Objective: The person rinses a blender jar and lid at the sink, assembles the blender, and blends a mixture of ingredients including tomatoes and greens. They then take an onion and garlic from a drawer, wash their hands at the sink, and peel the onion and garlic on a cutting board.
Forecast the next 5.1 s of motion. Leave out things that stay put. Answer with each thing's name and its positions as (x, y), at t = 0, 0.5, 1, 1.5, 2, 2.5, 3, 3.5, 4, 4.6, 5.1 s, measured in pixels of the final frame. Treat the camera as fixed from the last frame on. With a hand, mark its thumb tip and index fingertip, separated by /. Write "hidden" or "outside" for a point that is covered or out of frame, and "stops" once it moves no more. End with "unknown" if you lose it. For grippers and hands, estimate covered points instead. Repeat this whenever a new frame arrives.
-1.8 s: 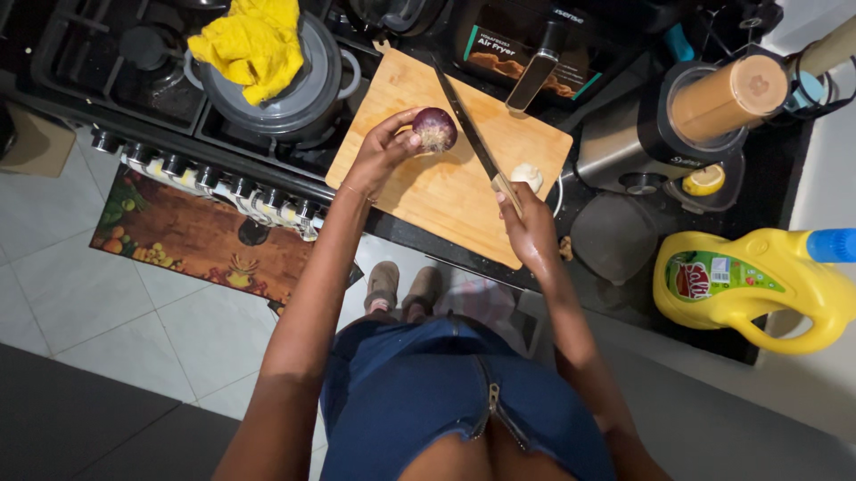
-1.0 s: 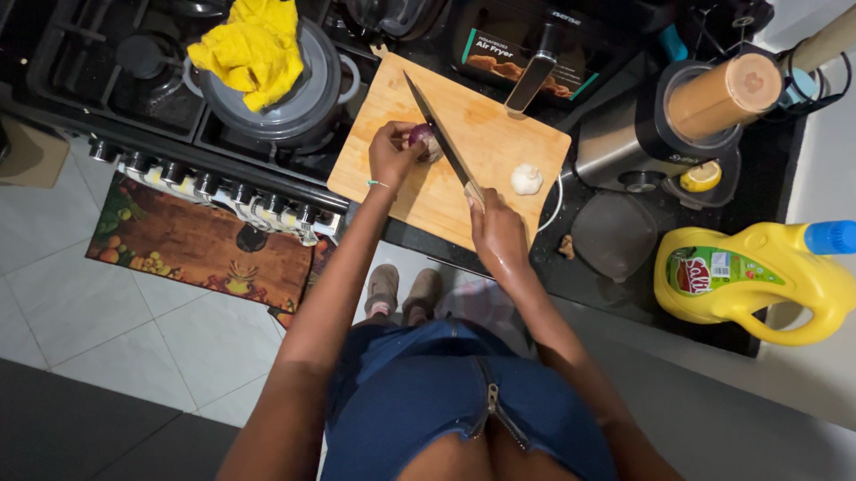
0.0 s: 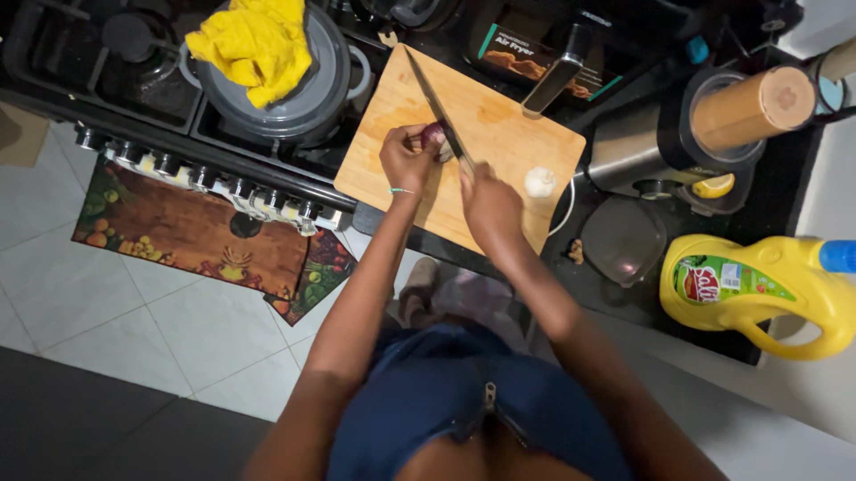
kitchen knife with wooden handle: (451, 135) (445, 134) (447, 151) (456, 180) (479, 222) (534, 202) (550, 201) stops
red onion, main half: (435, 140) (433, 138) (431, 142) (438, 140) (429, 140) (429, 147) (423, 152) (429, 162) (417, 159) (432, 152) (432, 144)
left hand: (441, 140)/(428, 131) (441, 136)/(425, 128) (438, 137)/(423, 129) (438, 138)/(425, 132) (433, 143)/(422, 131) (435, 163)/(420, 134) (425, 170)/(417, 140) (424, 178)/(422, 144) (414, 182)/(410, 139) (429, 180)/(427, 132) (430, 156)/(427, 115)
right hand: (463, 180)/(481, 181) (468, 194)/(484, 198) (465, 200)/(481, 202) (470, 218)/(486, 217) (489, 246)/(506, 247) (517, 225)/(531, 223) (488, 197)/(490, 188) (455, 160)/(456, 155) (452, 136)/(451, 130) (455, 146)/(449, 146) (456, 139)/(448, 141)

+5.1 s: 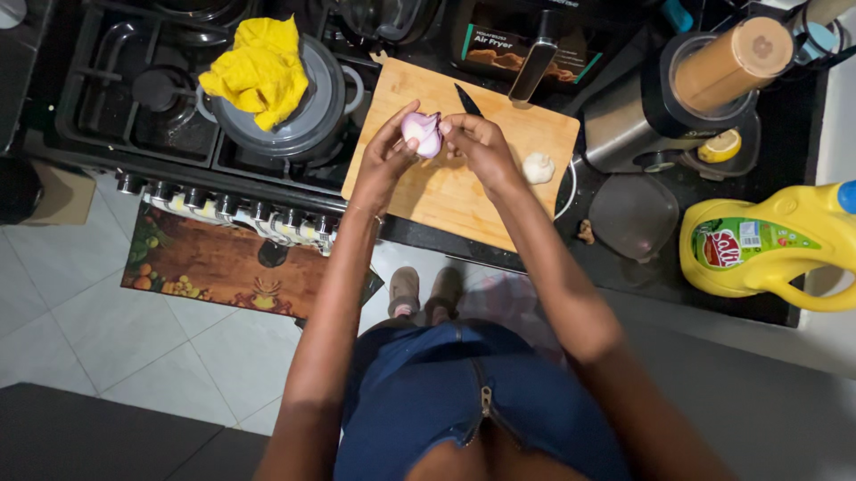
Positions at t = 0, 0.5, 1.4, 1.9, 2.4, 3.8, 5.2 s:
red onion, main half: (421, 134) (420, 133) (412, 135) (403, 128) (417, 141) (412, 143) (417, 148)
left hand: (420, 145)/(415, 107) (412, 138)/(417, 119) (409, 125)/(409, 118) (391, 119)/(408, 112) (418, 135)/(412, 113) (431, 147)/(410, 124) (422, 156)/(417, 116)
right hand: (445, 127)/(438, 130) (446, 126)/(436, 130) (443, 129)/(433, 133) (470, 114)/(465, 117) (429, 143)/(430, 122) (426, 146)/(422, 123) (454, 123)/(444, 112)

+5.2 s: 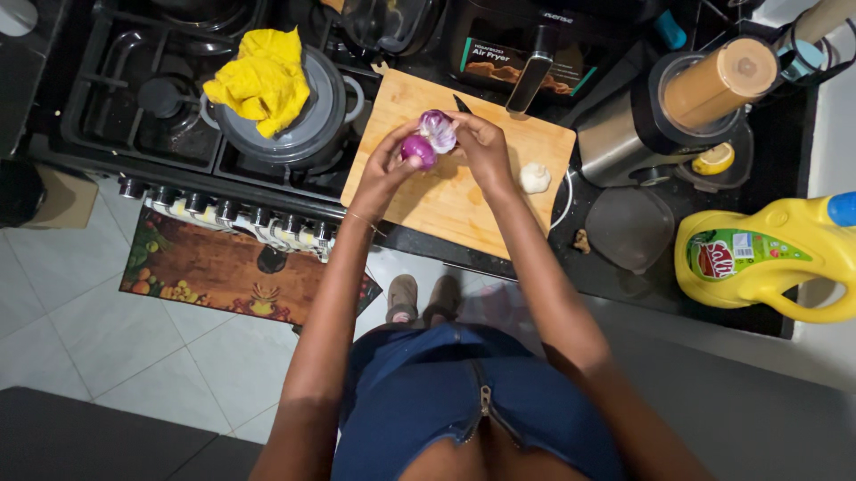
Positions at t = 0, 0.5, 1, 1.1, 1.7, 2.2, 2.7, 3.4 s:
red onion, main half: (417, 152) (427, 155) (421, 154) (426, 158) (431, 156) (441, 166) (426, 170) (399, 167)
purple onion peel: (439, 131) (448, 138) (447, 148) (451, 151) (456, 151) (473, 158) (504, 164) (587, 175)
left hand: (422, 160)/(417, 121) (443, 175)/(427, 136) (438, 169)/(421, 136) (440, 174)/(425, 138) (442, 176)/(428, 140) (448, 188)/(441, 148) (433, 189)/(423, 155) (405, 187)/(394, 153)
right hand: (455, 128)/(444, 117) (446, 146)/(447, 131) (446, 153)/(443, 138) (434, 167)/(440, 143) (444, 163)/(445, 146) (455, 153)/(456, 148) (485, 168)/(488, 157) (570, 188)/(593, 164)

